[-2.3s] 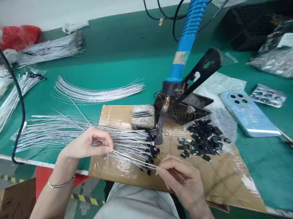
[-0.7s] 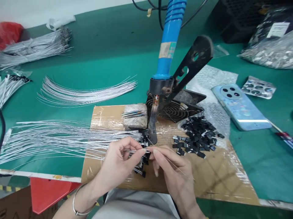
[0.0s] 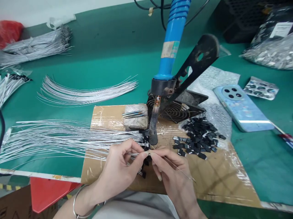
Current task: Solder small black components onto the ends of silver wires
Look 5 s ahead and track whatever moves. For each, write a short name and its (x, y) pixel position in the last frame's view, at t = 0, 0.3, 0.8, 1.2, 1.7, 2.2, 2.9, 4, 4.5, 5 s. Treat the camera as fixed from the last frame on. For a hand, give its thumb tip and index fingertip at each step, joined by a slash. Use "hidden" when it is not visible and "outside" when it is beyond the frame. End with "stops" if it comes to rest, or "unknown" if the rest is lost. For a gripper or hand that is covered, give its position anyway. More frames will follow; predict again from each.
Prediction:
small black component: hidden hidden hidden hidden hidden hidden hidden (180, 155) (178, 156) (168, 152)
thin solder wire: (174, 165) (173, 162) (174, 164) (175, 165) (175, 164) (174, 163) (175, 162) (207, 168) (204, 184) (196, 177)
left hand: (144, 152)/(142, 158) (146, 153)/(142, 160) (145, 151)/(144, 158) (146, 150)/(144, 158) (144, 147)/(143, 154) (143, 149)/(144, 156) (144, 151)/(145, 157) (140, 146)/(141, 146) (143, 147)/(143, 151) (143, 147)/(143, 151)
right hand: (152, 154)/(149, 156) (154, 155)/(151, 160) (154, 153)/(151, 157) (155, 153)/(151, 153) (153, 152)/(149, 151) (152, 152)/(149, 154) (155, 152)/(151, 154) (224, 158)/(190, 158) (179, 157)/(179, 154) unknown

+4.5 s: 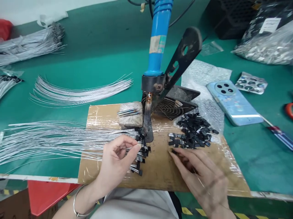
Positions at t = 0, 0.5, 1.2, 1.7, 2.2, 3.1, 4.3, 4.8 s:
small bunch of silver wires: (92, 153) (91, 153) (93, 151) (93, 151) (93, 151) (95, 150) (94, 147) (94, 147)
small black component: (173, 152) (163, 149) (145, 144) (145, 145) (145, 145) (145, 140) (145, 135) (145, 135)
thin solder wire: (198, 178) (189, 172) (175, 163) (177, 166) (177, 166) (179, 168) (173, 161) (173, 161)
left hand: (138, 145)/(138, 149) (138, 145)/(139, 149) (140, 146)/(140, 151) (142, 147)/(143, 152) (142, 145)/(142, 151) (141, 141)/(142, 146) (141, 136)/(142, 140) (141, 135)/(142, 138)

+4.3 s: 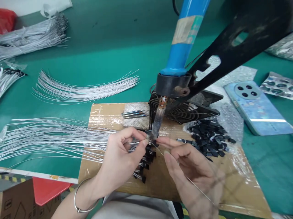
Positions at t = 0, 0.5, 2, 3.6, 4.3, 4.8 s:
right hand: (164, 154)/(169, 166) (164, 154)/(170, 165) (162, 154)/(167, 164) (161, 154)/(164, 162) stops

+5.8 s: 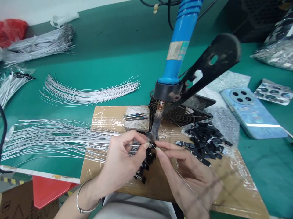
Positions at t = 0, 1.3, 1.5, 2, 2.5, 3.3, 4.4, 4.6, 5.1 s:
left hand: (146, 144)/(148, 149) (148, 140)/(144, 144) (148, 141)/(144, 146) (147, 140)/(144, 144) (147, 141)/(145, 145) stops

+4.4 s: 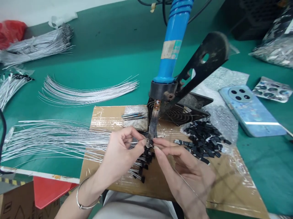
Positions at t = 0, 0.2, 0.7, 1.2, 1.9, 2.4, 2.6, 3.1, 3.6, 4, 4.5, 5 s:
small bunch of silver wires: (95, 151) (95, 152) (95, 152) (95, 152) (88, 153) (83, 154) (82, 153) hidden hidden hidden hidden hidden
small black component: (150, 142) (150, 143) (150, 143) (150, 143) (145, 150) (141, 165) (141, 166) hidden hidden hidden hidden hidden
thin solder wire: (179, 174) (179, 174) (179, 174) (179, 174) hidden hidden hidden hidden hidden hidden hidden (177, 192)
small bunch of silver wires: hidden hidden hidden hidden hidden hidden hidden hidden (93, 96) (81, 96) (89, 148) (89, 151)
left hand: (146, 141)/(143, 145) (147, 142)/(145, 146) (146, 141)/(144, 146) (145, 141)/(144, 146) (135, 150)/(133, 154) (130, 161)/(131, 167) (130, 160)/(131, 165) (107, 105)/(110, 98) (102, 94)/(103, 96) (85, 96)/(86, 99) (93, 149)/(88, 152) (109, 156)/(106, 161)
right hand: (156, 151)/(158, 157) (157, 151)/(158, 156) (156, 151)/(158, 156) (156, 150)/(157, 157) outside/(238, 147) (249, 163)/(211, 154) (249, 164)/(213, 155) (241, 163)/(211, 156) (234, 159)/(212, 160) (232, 160)/(214, 160) unknown

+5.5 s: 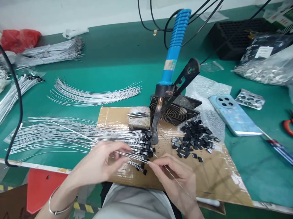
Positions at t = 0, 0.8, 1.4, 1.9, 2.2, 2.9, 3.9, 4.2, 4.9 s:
thin solder wire: (174, 178) (172, 163) (174, 164) (174, 162) stops
small bunch of silver wires: (98, 144) (104, 145) (104, 145) (104, 145) (104, 145) (105, 148) stops
left hand: (129, 157)/(132, 156) (148, 153)/(145, 158) (147, 153)/(144, 160) (146, 151)/(143, 159) (146, 151)/(144, 159) (146, 148)/(146, 155) stops
right hand: (151, 163)/(154, 172) (158, 153)/(151, 152) (154, 155)/(150, 152) (155, 153)/(149, 150) (155, 150)/(150, 150) (158, 148)/(151, 149) (154, 153)/(151, 153) stops

